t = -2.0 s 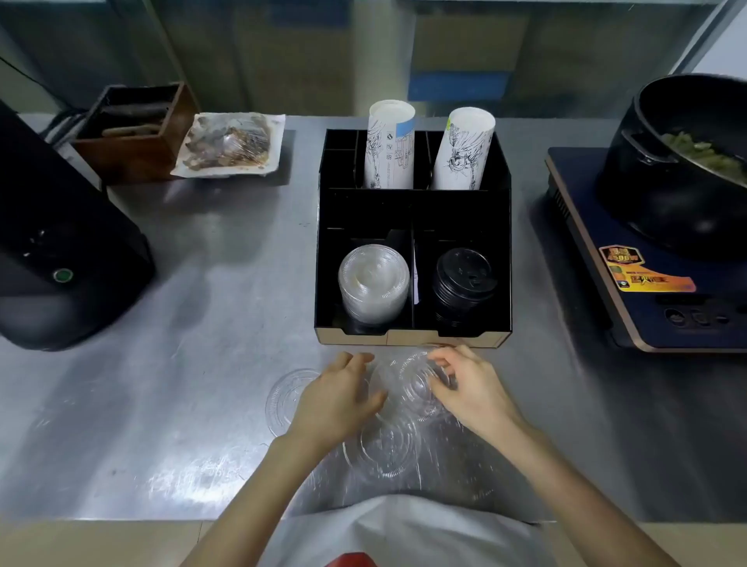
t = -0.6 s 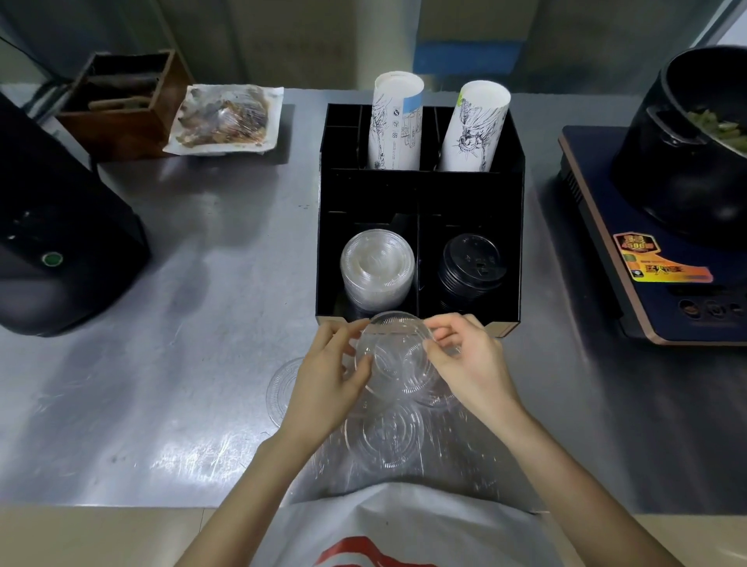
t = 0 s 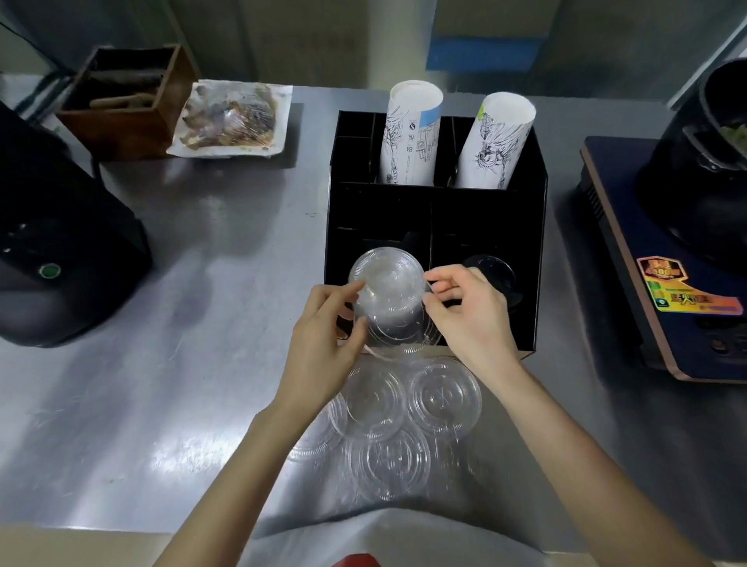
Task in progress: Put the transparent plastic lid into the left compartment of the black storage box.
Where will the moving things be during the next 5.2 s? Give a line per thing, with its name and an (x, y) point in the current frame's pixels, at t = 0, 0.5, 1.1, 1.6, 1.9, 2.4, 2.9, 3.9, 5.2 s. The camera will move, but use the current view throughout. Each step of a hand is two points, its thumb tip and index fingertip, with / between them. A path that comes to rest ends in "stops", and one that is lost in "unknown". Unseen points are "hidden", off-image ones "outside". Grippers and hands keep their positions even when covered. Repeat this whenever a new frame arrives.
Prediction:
transparent plastic lid: (393, 306) (389, 283) (386, 279) (388, 283) (387, 283) (388, 280) (388, 280) (388, 280) hidden
transparent plastic lid: (368, 401) (368, 401) (368, 401) (368, 401) (368, 401) (368, 401) (368, 401) (374, 395) (390, 289)
left hand: (364, 315)/(366, 278) (358, 289)/(361, 255) (363, 304)/(360, 273) (369, 317)/(355, 273) (371, 317)/(355, 272) (365, 337)/(358, 300) (378, 432)/(357, 361) (382, 440)/(366, 371) (385, 335)/(377, 279)
right hand: (428, 294)/(421, 277) (417, 260)/(409, 246) (418, 279)/(404, 253) (418, 294)/(406, 264) (416, 297)/(405, 263) (411, 310)/(402, 277) (409, 380)/(398, 360) (401, 384)/(399, 365) (420, 287)/(415, 265)

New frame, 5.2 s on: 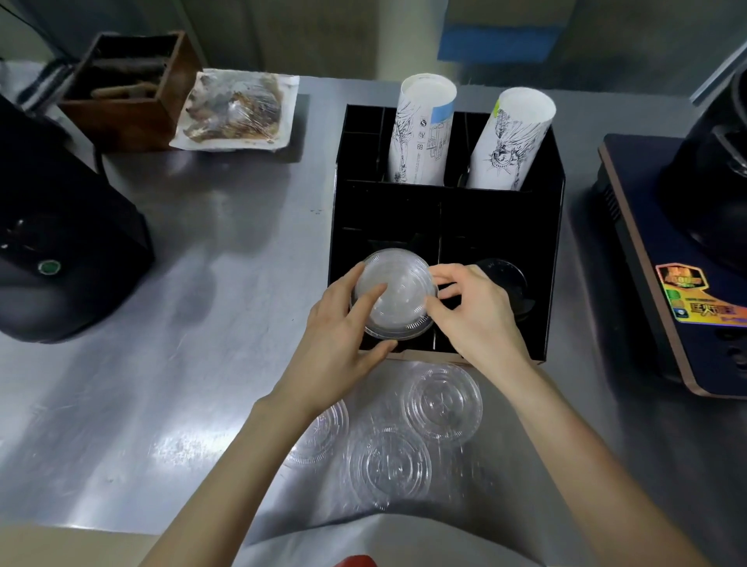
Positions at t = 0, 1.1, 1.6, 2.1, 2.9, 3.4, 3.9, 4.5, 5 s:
transparent plastic lid: (310, 428) (310, 428) (310, 428) (310, 428) (308, 423) (328, 411) (360, 373) (396, 304) (396, 287)
left hand: (390, 341)/(383, 283) (394, 326)/(382, 275) (366, 338)/(363, 295) (319, 422)/(300, 364) (318, 470)/(295, 394) (342, 458)/(308, 380) (373, 421)/(344, 335) (394, 348)/(374, 270) (395, 329)/(376, 261)
right hand: (428, 293)/(423, 269) (420, 292)/(418, 268) (415, 309)/(408, 283) (351, 378)/(340, 358) (335, 405)/(334, 379) (358, 393)/(350, 367) (399, 354)/(389, 334) (431, 298)/(423, 273) (430, 285)/(420, 259)

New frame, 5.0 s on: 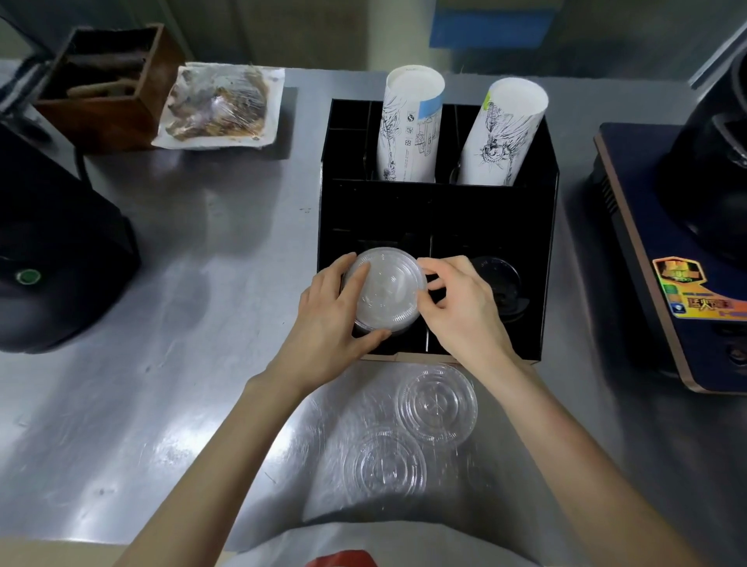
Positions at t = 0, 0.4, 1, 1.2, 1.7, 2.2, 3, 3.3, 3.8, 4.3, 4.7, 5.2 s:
transparent plastic lid: (385, 470) (385, 470) (385, 470) (385, 470) (385, 470) (383, 462) (361, 430) (360, 427) (369, 399) (386, 362) (386, 319) (389, 285)
left hand: (386, 332)/(365, 262) (385, 325)/(366, 258) (378, 328)/(361, 260) (366, 342)/(355, 284) (367, 432)/(361, 396) (367, 438)/(364, 407) (335, 402)/(339, 386) (334, 399)/(340, 387) (349, 385)/(356, 356) (390, 410)/(384, 330) (380, 365)/(376, 295) (389, 329)/(378, 268)
right hand: (420, 286)/(410, 260) (420, 286)/(414, 257) (418, 289)/(420, 256) (420, 311)/(416, 279) (397, 413)/(389, 383) (383, 437)/(380, 404) (371, 435)/(378, 375) (380, 414)/(379, 381) (396, 379)/(395, 364) (418, 339)/(418, 318) (417, 298)/(416, 277) (418, 265)/(413, 245)

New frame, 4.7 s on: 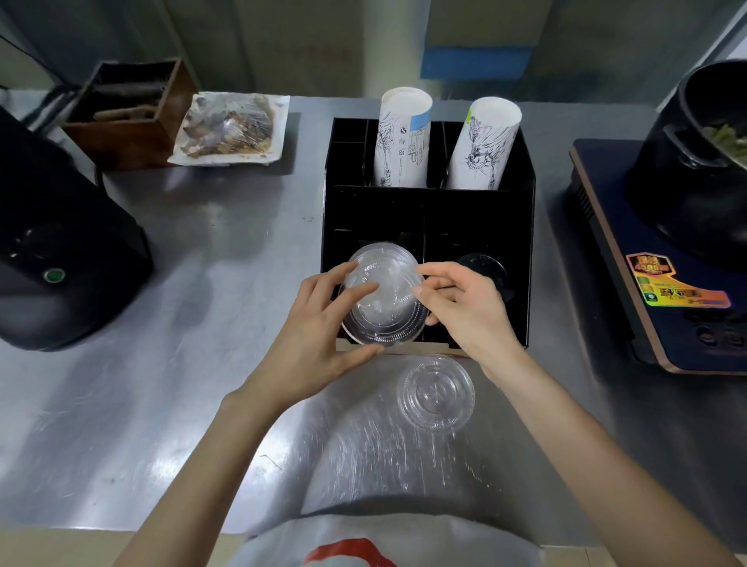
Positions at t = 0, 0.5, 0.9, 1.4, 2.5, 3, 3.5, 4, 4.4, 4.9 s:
transparent plastic lid: (384, 304) (387, 277) (383, 278) stops
transparent plastic lid: (435, 395) (435, 395) (435, 395) (435, 395) (435, 395) (439, 392) (439, 393) (435, 382) (429, 371) (413, 363)
left hand: (380, 347)/(375, 283) (387, 316)/(376, 262) (382, 317)/(372, 266) (382, 312)/(366, 258) (415, 401)/(422, 357) (423, 434)/(433, 384) (418, 421)/(431, 385) (410, 399)/(421, 386) (396, 376)/(404, 368) (382, 364)/(387, 346)
right hand: (412, 285)/(411, 267) (413, 258)/(408, 242) (405, 272)/(405, 244) (404, 276)/(405, 243) (451, 370)/(443, 348) (445, 428)/(443, 379) (449, 425)/(443, 388) (452, 405)/(448, 381) (455, 378)/(449, 360) (443, 368)/(444, 350)

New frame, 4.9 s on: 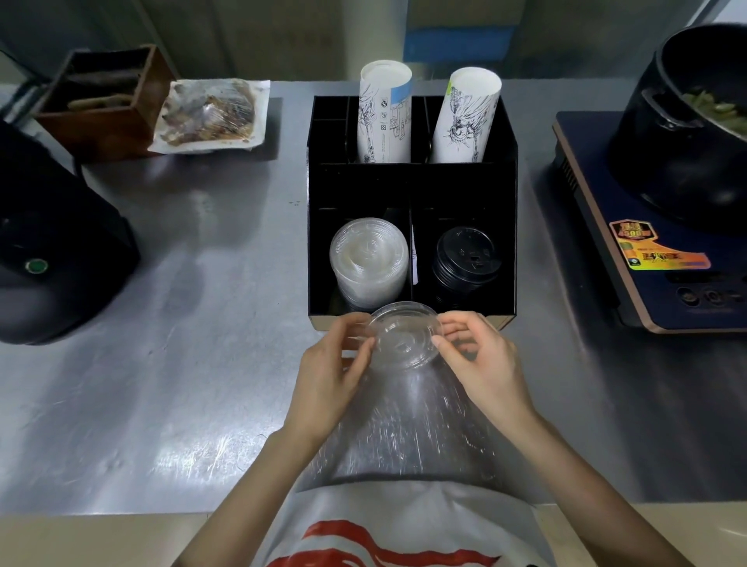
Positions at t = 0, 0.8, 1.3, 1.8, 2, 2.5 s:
transparent plastic lid: (403, 336) (367, 270) (368, 249) (371, 253) stops
left hand: (373, 337)/(376, 318) (333, 274)/(332, 243) (339, 255)/(331, 221) (343, 257)/(335, 227) stops
right hand: (433, 339)/(434, 321) (401, 263)/(401, 248) (401, 241)/(399, 225) (402, 248)/(400, 230) (398, 245)/(397, 226) (400, 253)/(399, 237)

